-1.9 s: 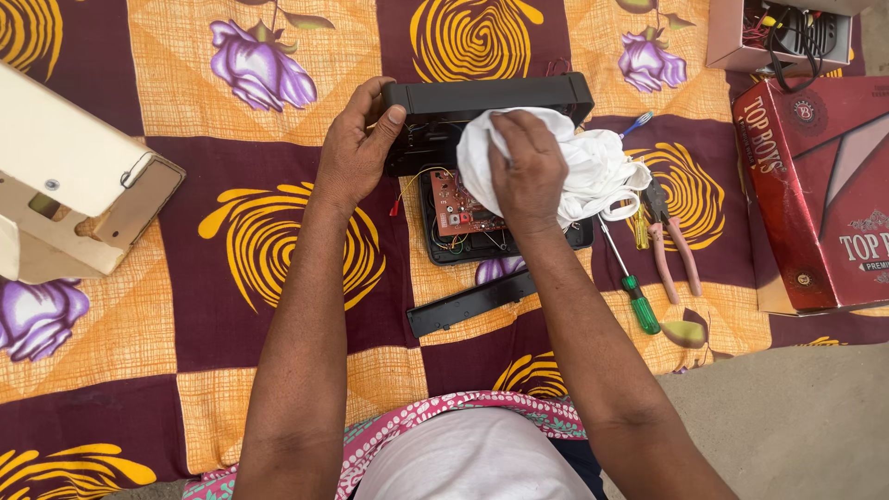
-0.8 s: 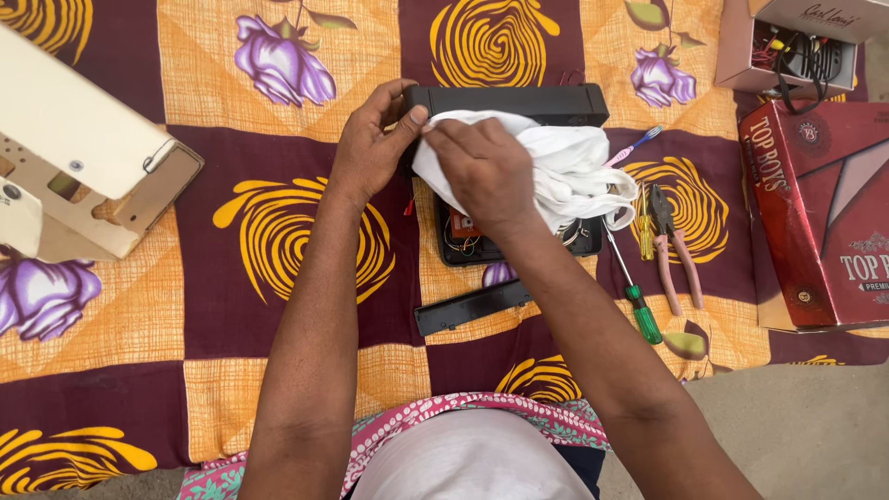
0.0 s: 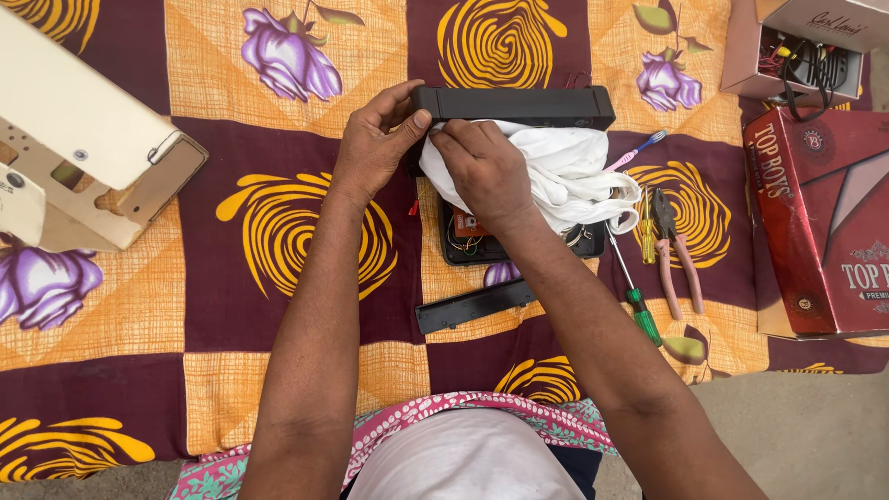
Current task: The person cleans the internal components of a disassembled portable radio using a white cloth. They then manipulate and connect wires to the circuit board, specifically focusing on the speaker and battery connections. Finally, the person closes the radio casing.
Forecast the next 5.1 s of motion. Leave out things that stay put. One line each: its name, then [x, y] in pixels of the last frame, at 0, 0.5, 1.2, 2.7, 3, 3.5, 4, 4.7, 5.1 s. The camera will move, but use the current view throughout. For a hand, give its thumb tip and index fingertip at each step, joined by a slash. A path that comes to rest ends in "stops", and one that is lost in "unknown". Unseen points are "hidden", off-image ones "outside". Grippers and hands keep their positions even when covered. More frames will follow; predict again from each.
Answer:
white cloth: [549, 172] [550, 181] [740, 250] [628, 203] [630, 203] [668, 207] [648, 198] [705, 285] [553, 327]
black radio back cover: [511, 108] [499, 117] [500, 131] [501, 126] [503, 130] stops
right hand: [445, 146]/[437, 132] [498, 136]/[495, 131] [825, 204]/[829, 211] [571, 130]/[580, 128] [665, 150]/[672, 149] [626, 207]/[647, 190] [607, 166]/[600, 150] [740, 273]/[732, 256] [574, 317]/[551, 287]

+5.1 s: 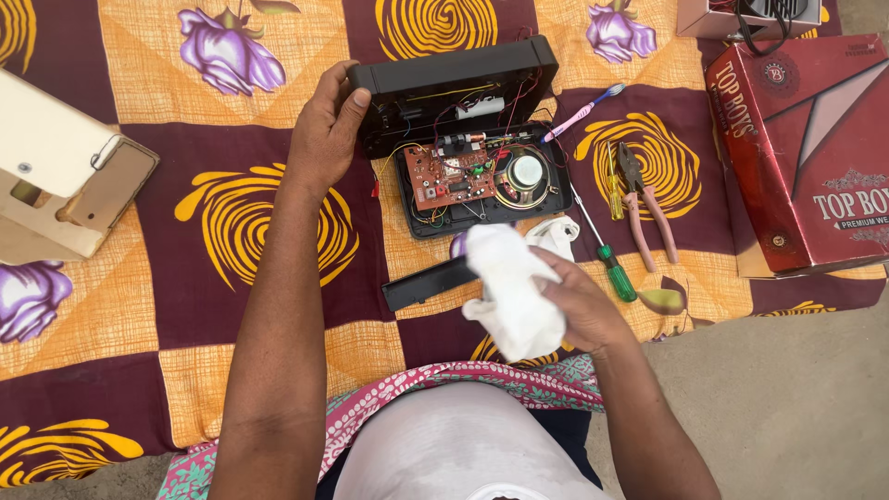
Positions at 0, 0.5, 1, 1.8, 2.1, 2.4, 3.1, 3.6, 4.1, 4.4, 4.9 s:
white cloth: [517, 289] [596, 328] [623, 240] [670, 244] stops
black radio back cover: [453, 92] [453, 99] [461, 98] [465, 96] [467, 92] [467, 100] [470, 99] [477, 102] [480, 105] stops
thin dark red wire: hidden hidden hidden hidden hidden hidden [535, 135] [584, 130] [535, 158] [535, 166] [530, 169]
left hand: [369, 90]/[360, 64] [374, 111]/[367, 76] [381, 127]/[368, 81] [383, 121]/[365, 79] [389, 118]/[368, 74] [391, 121]/[371, 72] [394, 131]/[373, 85] [404, 134]/[381, 82] [411, 143]/[390, 89] stops
right hand: [539, 277]/[519, 251] [629, 333]/[609, 303] [569, 225]/[562, 198] [561, 212]/[566, 191] [563, 213]/[559, 188] [558, 218]/[553, 193] [542, 142]/[543, 135] [609, 132]/[608, 132] [555, 157]/[551, 148] [546, 179]/[553, 164] [538, 176]/[541, 168]

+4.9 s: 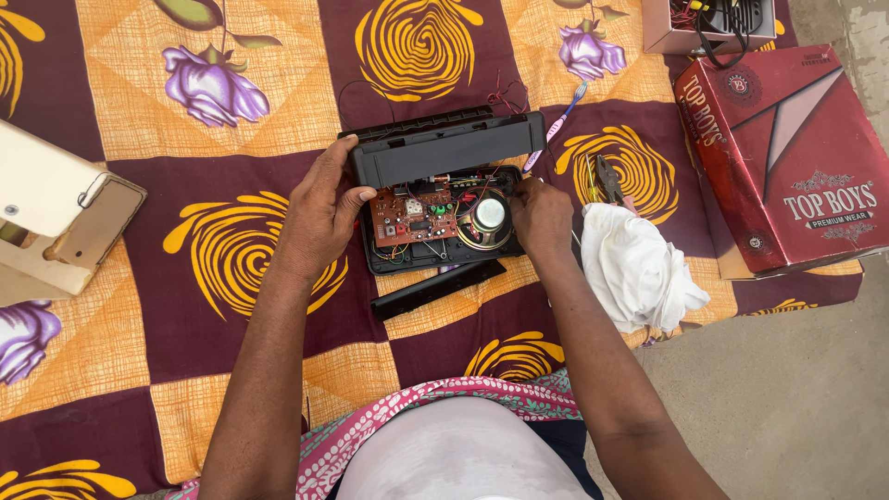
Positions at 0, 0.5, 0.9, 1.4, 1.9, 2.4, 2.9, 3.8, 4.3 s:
black radio back cover: [446, 147] [441, 151] [443, 149] [443, 148] [444, 148] [445, 149] [446, 149] [442, 151] [442, 174]
thin dark red wire: [506, 192] [511, 197] [509, 207] [507, 214] [507, 216] [506, 217] [506, 216] [502, 211] hidden
left hand: [378, 192]/[354, 139] [376, 190]/[352, 138] [376, 192]/[353, 140] [377, 191]/[353, 139] [378, 192]/[354, 139] [377, 191]/[355, 139] [379, 192]/[356, 140] [377, 194]/[354, 142] [378, 229]/[357, 176]
right hand: [513, 199]/[516, 190] [535, 208]/[536, 193] [527, 225]/[529, 213] [525, 237]/[526, 229] [523, 243]/[525, 236] [521, 245]/[523, 240] [519, 246]/[527, 233] [517, 226]/[517, 218] [517, 229]/[525, 221]

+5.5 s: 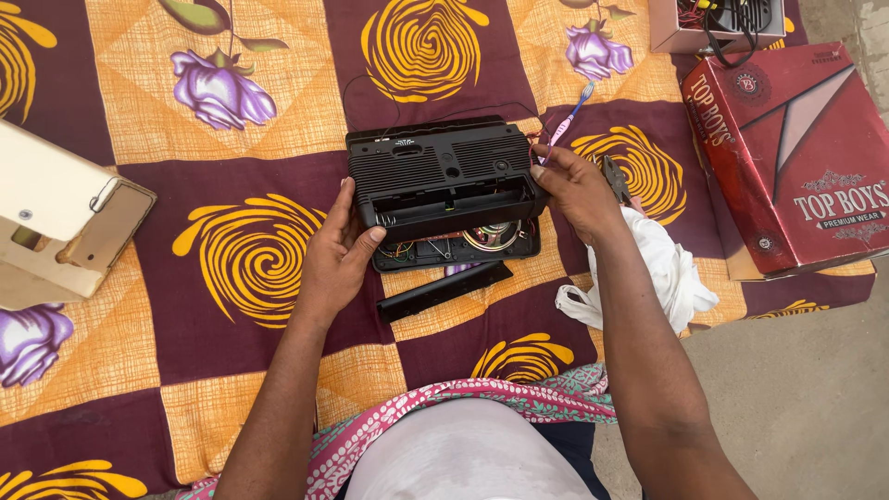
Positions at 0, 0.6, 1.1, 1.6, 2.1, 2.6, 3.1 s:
black radio back cover: [444, 178] [453, 206] stops
left hand: [380, 228]/[349, 179] [389, 266]/[359, 204] [386, 271]/[357, 208] [382, 269]/[358, 209] [377, 225]/[357, 203] stops
right hand: [535, 170]/[530, 149] [541, 226]/[546, 192] [535, 228]/[541, 194] [534, 227]/[539, 194] [532, 226]/[532, 200] [534, 230]/[537, 199] [536, 228]/[538, 205]

